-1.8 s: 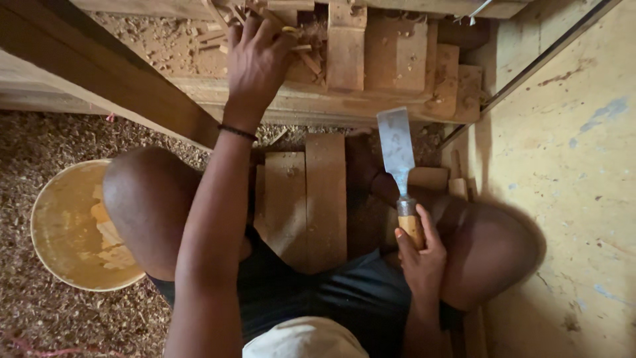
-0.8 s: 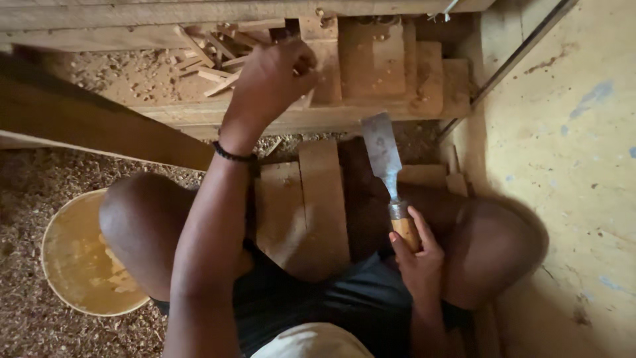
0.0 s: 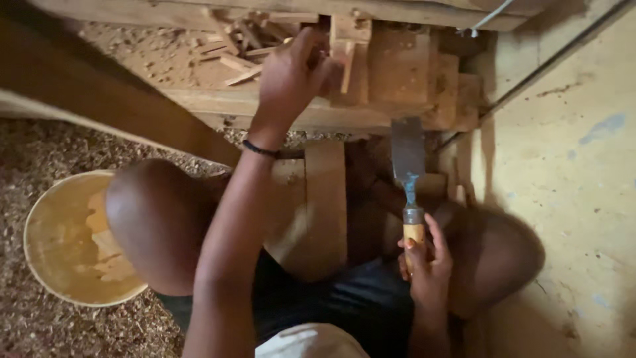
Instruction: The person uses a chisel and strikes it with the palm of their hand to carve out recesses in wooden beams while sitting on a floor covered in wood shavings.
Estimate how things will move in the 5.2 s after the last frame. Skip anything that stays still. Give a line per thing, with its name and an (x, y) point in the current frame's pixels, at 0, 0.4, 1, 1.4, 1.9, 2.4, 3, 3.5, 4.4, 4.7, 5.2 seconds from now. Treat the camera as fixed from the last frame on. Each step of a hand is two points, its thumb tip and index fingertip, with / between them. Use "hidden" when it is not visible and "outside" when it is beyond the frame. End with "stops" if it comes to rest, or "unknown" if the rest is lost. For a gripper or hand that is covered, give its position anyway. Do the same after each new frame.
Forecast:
wide chisel with wooden handle: (410, 191) (401, 162) (401, 166) (409, 193) (392, 187) (386, 188) (375, 180) (375, 142) (437, 179) (431, 181) (417, 187)
left hand: (337, 49)/(325, 40) (352, 95)/(340, 62) (362, 96)/(333, 31) (467, 219)/(466, 176) (452, 195)/(418, 182) (447, 192)/(414, 176) (435, 186)/(406, 171) (429, 138)/(407, 121) (367, 100)/(343, 50) (363, 95)/(347, 57) (383, 105)/(351, 46)
right hand: (410, 239)/(426, 215) (405, 210)/(416, 185) (407, 221)/(422, 189) (440, 246)/(427, 212) (432, 241)/(414, 209) (415, 244)/(405, 210) (390, 232)/(391, 201) (387, 178)/(390, 152) (447, 230)/(451, 199) (444, 235)/(447, 204) (433, 242)/(433, 209)

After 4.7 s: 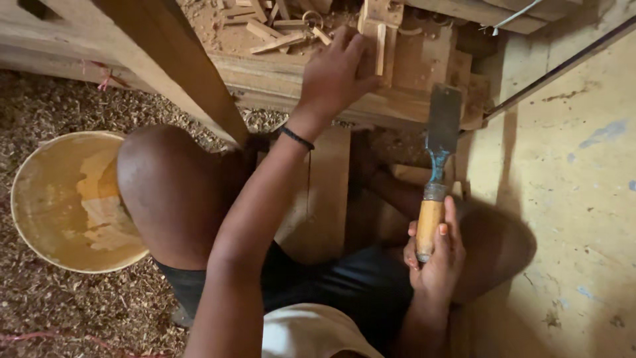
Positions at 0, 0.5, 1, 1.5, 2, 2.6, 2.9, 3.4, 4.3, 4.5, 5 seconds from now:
wide chisel with wooden handle: (436, 173) (423, 177) (407, 175) (399, 171) (388, 157) (389, 129) (384, 127) (443, 159) (412, 160) stops
left hand: (379, 83)/(368, 42) (401, 92)/(378, 29) (462, 187)/(433, 161) (452, 167)/(427, 155) (442, 141)/(414, 134) (438, 116)/(426, 105) (434, 114)/(424, 104) (376, 73)/(366, 46) (372, 80)/(367, 64) (368, 76)/(362, 60) (377, 85)/(375, 50)
right hand: (446, 225)/(448, 197) (436, 230)/(435, 200) (432, 230)/(424, 197) (422, 222)/(415, 191) (406, 205)/(401, 177) (397, 175)/(398, 149) (392, 170)/(394, 142) (448, 202)/(452, 178) (411, 206)/(421, 179) (411, 207)/(420, 179) (405, 209)/(421, 180)

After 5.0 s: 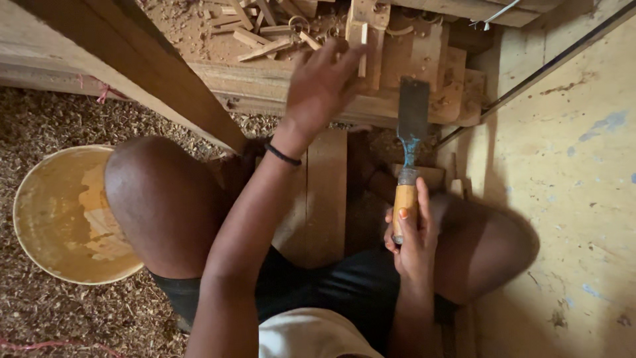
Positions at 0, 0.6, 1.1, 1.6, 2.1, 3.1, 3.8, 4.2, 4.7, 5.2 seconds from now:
wide chisel with wooden handle: (408, 161) (408, 162) (407, 165) (407, 175) (395, 177) (376, 164) (376, 123) (374, 121) (439, 150) (410, 145)
thin wooden peg: (363, 50) (360, 48) (352, 50) (330, 41) (330, 41) (330, 41) (330, 41) (330, 41) (330, 41) (356, 49)
left hand: (369, 86)/(365, 51) (366, 85)/(364, 56) (369, 83)/(360, 42) (373, 84)/(357, 25) (454, 180)/(420, 168) (433, 159)/(401, 148) (438, 108)/(432, 99) (426, 110)/(415, 92) (364, 69)/(354, 46) (364, 76)/(361, 53)
right hand: (403, 210)/(418, 179) (402, 211)/(419, 181) (401, 213)/(417, 182) (406, 227)/(420, 197) (418, 230)/(414, 199) (384, 214)/(387, 185) (378, 159)/(385, 134) (386, 159)/(387, 131) (435, 191)/(453, 163) (399, 192)/(419, 164)

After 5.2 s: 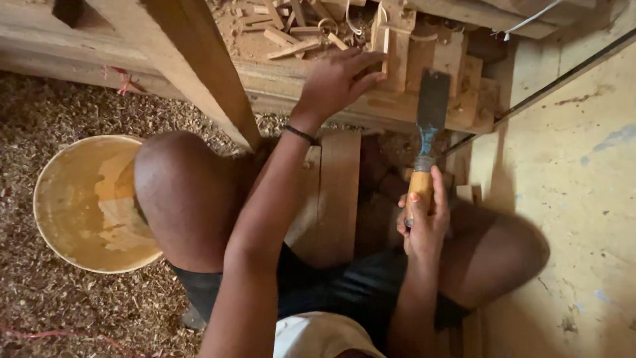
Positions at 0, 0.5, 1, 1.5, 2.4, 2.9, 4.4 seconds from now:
wide chisel with wooden handle: (425, 149) (424, 149) (425, 155) (424, 164) (419, 178) (418, 180) (406, 152)
left hand: (385, 79)/(382, 57) (387, 91)/(378, 53) (396, 81)/(380, 58) (408, 88)/(381, 18) (470, 173)/(441, 155) (468, 173)/(436, 158) (457, 137)/(425, 122)
right hand: (413, 194)/(433, 168) (411, 195)/(432, 170) (420, 202)/(436, 174) (424, 215)/(437, 185) (446, 236)/(438, 202) (448, 237)/(437, 204) (407, 203)/(415, 174)

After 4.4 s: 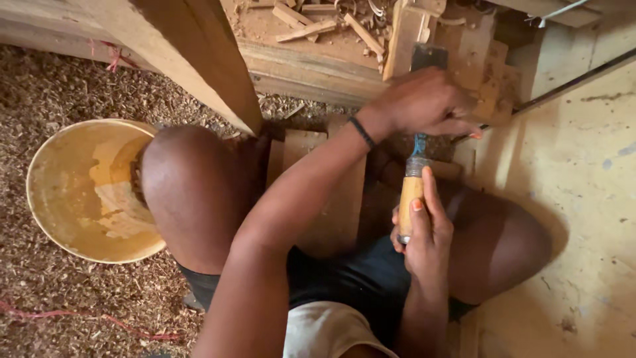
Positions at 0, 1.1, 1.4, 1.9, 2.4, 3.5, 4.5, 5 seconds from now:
wide chisel with wooden handle: (419, 146) (449, 149) (427, 151) (420, 138) (416, 122) (436, 128) (443, 131) (449, 137)
left hand: (476, 134)/(442, 115) (516, 155)/(478, 139) (490, 151)/(454, 142) (487, 129)/(447, 117) (477, 102)/(457, 96) (410, 70)/(410, 40) (409, 77)/(406, 48) (413, 79)/(409, 21)
right hand: (417, 201)/(426, 170) (463, 207)/(460, 172) (442, 206)/(438, 174) (422, 189)/(425, 158) (416, 166)/(417, 137) (411, 173)/(444, 149) (432, 177)/(446, 154) (444, 184)/(458, 160)

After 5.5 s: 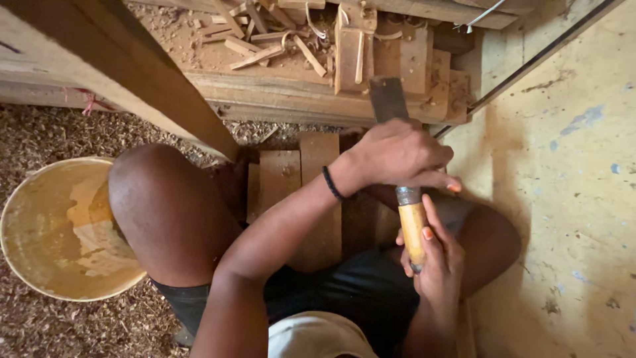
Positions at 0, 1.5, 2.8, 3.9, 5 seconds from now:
wide chisel with wooden handle: (404, 177) (384, 155) (402, 129) (410, 157) (424, 178)
left hand: (452, 192)/(424, 166) (440, 144)/(411, 138) (387, 85)/(373, 61) (361, 87)/(350, 49) (369, 90)/(352, 30)
right hand: (429, 228)/(423, 199) (391, 204)/(400, 172) (416, 173)/(420, 146) (413, 204)/(426, 178) (429, 228)/(440, 202)

